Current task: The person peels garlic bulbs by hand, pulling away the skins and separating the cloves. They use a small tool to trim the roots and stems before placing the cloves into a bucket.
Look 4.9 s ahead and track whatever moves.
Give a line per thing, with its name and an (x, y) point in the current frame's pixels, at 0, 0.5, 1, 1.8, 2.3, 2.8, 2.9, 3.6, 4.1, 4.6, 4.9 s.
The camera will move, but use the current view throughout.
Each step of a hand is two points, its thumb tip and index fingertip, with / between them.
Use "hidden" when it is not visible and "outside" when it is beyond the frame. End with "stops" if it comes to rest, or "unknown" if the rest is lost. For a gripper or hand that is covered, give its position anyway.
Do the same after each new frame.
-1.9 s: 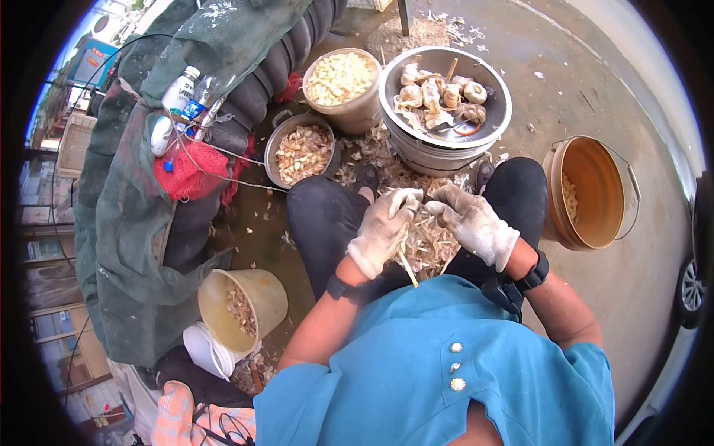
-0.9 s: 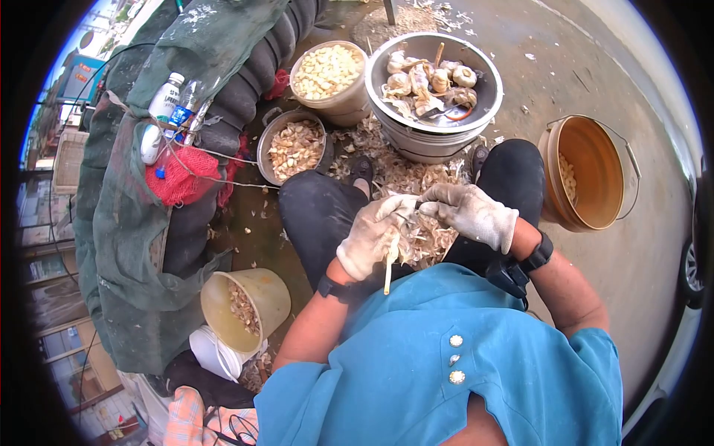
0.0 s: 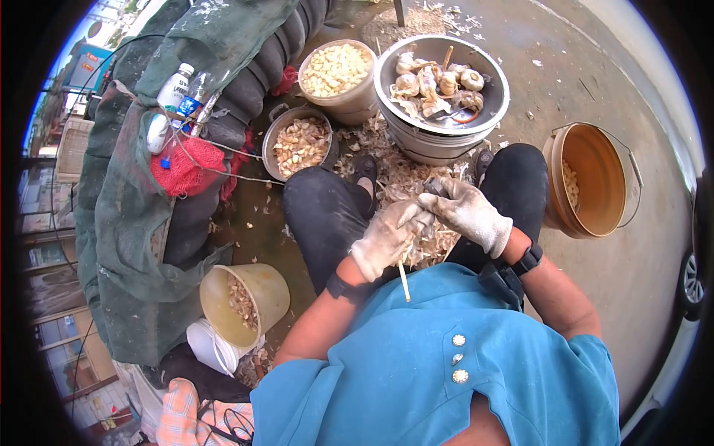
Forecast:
garlic bulb with long stem: (406, 232) (412, 233) (417, 232) (417, 230) (415, 235) (407, 231) (407, 229) (408, 244) (421, 206) stops
small dark trimming knife: (437, 188) (452, 188) (451, 187) (450, 187) (459, 183) (577, 155) (610, 168) hidden hidden (449, 190) (451, 186)
left hand: (424, 220)/(432, 216) (422, 219)/(433, 218) (423, 207)/(435, 211) (439, 216)/(439, 213) (420, 195)/(435, 201) (403, 182)/(416, 195) (396, 177)/(415, 191) (407, 174)/(447, 201) (432, 221)/(438, 193) (432, 212)/(436, 195) (432, 215)/(431, 194)
right hand: (420, 199)/(422, 203) (440, 193)/(428, 206) (448, 185)/(440, 199) (437, 191)/(435, 204) (442, 182)/(432, 198) (568, 150)/(560, 156) (599, 159)/(597, 163) (415, 246)/(412, 225) (433, 200)/(444, 202) (428, 197)/(438, 203) (434, 186)/(430, 198)

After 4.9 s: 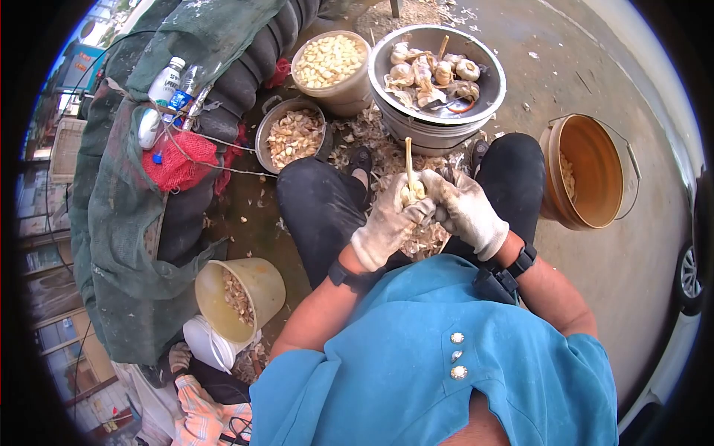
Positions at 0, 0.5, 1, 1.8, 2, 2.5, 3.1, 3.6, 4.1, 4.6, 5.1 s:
garlic bulb with long stem: (414, 195) (402, 187) (410, 201) (400, 191) (405, 192) (406, 201) (394, 213) (395, 217) (397, 208) (392, 210) (411, 205)
small dark trimming knife: (447, 175) hidden hidden (432, 179) (434, 184) hidden hidden hidden hidden (447, 183) (461, 171)
left hand: (429, 205)/(427, 184) (413, 193)/(419, 170) (429, 197)/(429, 175) (416, 192)/(414, 169) (413, 198)/(409, 168) (409, 208)/(413, 179) (392, 203)/(409, 193) (404, 208)/(418, 208) (409, 206)/(415, 185) (397, 192)/(412, 179) (430, 214)/(427, 172)
right hand: (431, 175)/(426, 187) (448, 161)/(445, 183) (445, 167)/(435, 183) (439, 197)/(434, 183) (442, 200)/(437, 189) (439, 208)/(430, 196) (436, 204)/(431, 200) (438, 212)/(427, 206) (434, 203)/(426, 198) (428, 197)/(444, 194) (459, 175)/(448, 187)

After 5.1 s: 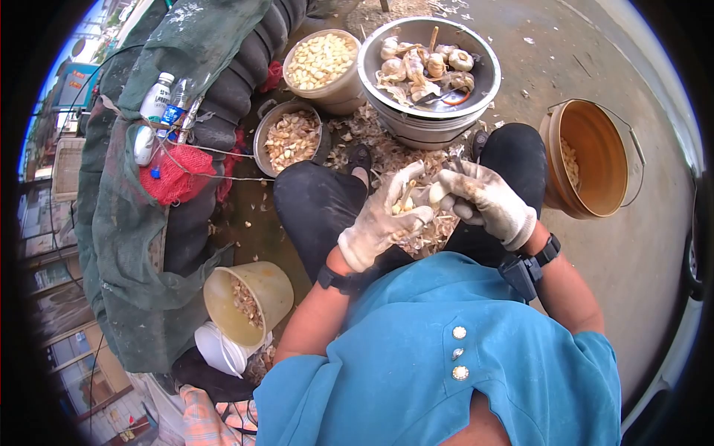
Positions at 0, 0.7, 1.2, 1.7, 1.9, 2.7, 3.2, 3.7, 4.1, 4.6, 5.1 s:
garlic bulb with long stem: (405, 206) (421, 209) (417, 197) (416, 194) (414, 195) (413, 207) (398, 204) (395, 216) stops
small dark trimming knife: (454, 168) (456, 180) (444, 180) (451, 171) (448, 177) (451, 180) (433, 195) hidden hidden hidden (430, 189)
left hand: (425, 215)/(421, 170) (435, 226)/(423, 150) (422, 218)/(426, 184) (422, 212)/(426, 186) (421, 212)/(425, 185) (417, 207)/(428, 193) (405, 201)/(416, 192) (403, 211)/(417, 203) (403, 208)/(414, 202) (394, 199)/(409, 196) (410, 204)/(416, 194)
right hand: (451, 173)/(442, 186) (462, 186)/(459, 185) (431, 190)/(427, 198) (435, 179)/(435, 191) (433, 186)/(434, 191) (438, 187)/(425, 194) (443, 199)/(439, 209) (435, 215)/(435, 221) (432, 208)/(432, 224) (434, 203)/(432, 211) (416, 201)/(425, 204)

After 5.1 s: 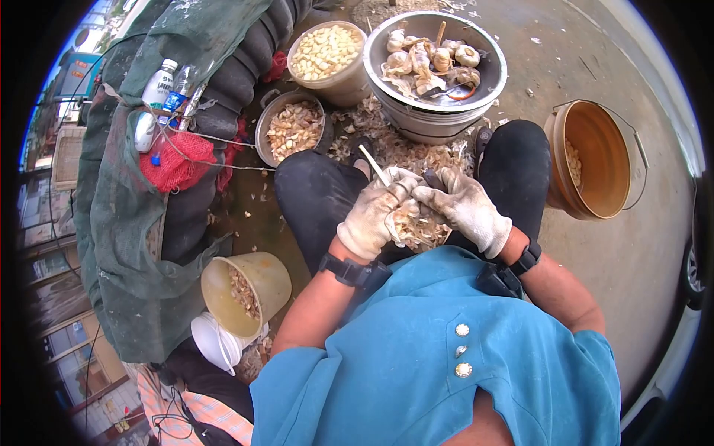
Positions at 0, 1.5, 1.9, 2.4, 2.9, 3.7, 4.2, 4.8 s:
garlic bulb with long stem: (399, 210) (404, 216) (396, 229) (403, 227) (388, 228) (404, 213) (406, 221) (416, 210)
small dark trimming knife: (434, 182) hidden hidden (442, 207) (446, 200) (434, 199) (426, 198) (440, 178)
left hand: (413, 196)/(419, 186) (411, 192)/(412, 195) (397, 203)/(410, 204) (411, 226)/(418, 216) (388, 204)/(403, 210) (368, 173)/(418, 153) (401, 176)/(425, 167) (418, 203)/(431, 191)
right hand: (419, 193)/(428, 196) (426, 190)/(422, 211) (430, 200)/(425, 218) (424, 215)/(428, 230) (431, 207)/(425, 213) (557, 152)/(541, 159) (411, 215)/(411, 199) (424, 186)/(434, 190)

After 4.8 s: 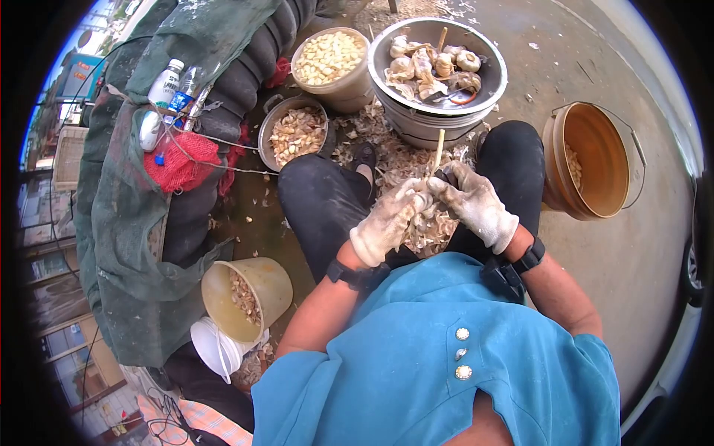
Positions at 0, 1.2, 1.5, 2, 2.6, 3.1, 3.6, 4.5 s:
garlic bulb with long stem: (423, 209) (422, 195) (417, 199) (416, 205) (415, 214) (418, 211) (421, 221) (420, 229)
small dark trimming knife: (446, 177) (464, 164) (462, 164) (464, 168) hidden hidden (455, 176) (450, 178)
left hand: (425, 202)/(437, 190) (408, 189)/(427, 175) (399, 180)/(418, 181) (414, 189)/(421, 175) (406, 187)/(427, 183) (415, 186)/(429, 181) (425, 195)/(438, 190) (434, 206)/(441, 205)
right hand: (431, 185)/(440, 189) (450, 168)/(446, 186) (451, 167)/(440, 186) (448, 168)/(438, 188) (437, 194)/(429, 206) (438, 191)/(427, 187) (436, 183)/(439, 179) (432, 187)/(442, 187)

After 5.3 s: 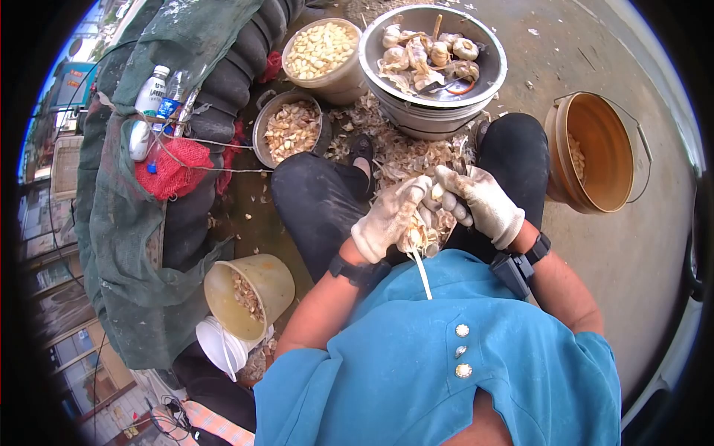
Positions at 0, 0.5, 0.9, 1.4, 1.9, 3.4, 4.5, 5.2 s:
garlic bulb with long stem: (415, 229) (413, 226) (409, 219) (406, 208) (415, 214) (427, 205) (423, 214) (410, 223)
small dark trimming knife: (459, 168) (458, 172) (464, 165) (596, 136) (456, 200) (462, 178) (458, 186) hidden
left hand: (426, 191)/(436, 197) (419, 183)/(439, 188) (408, 180)/(426, 183) (401, 171)/(417, 172) (417, 164)/(427, 166) (426, 191)/(433, 171) (425, 191)/(424, 189) (416, 206)/(420, 196)
right hand: (444, 172)/(439, 192) (439, 176)/(432, 186) (451, 173)/(436, 175) (576, 135)/(570, 133) (442, 210)/(446, 196) (445, 182)/(437, 182) (436, 192)/(439, 204) (435, 209)/(430, 208)

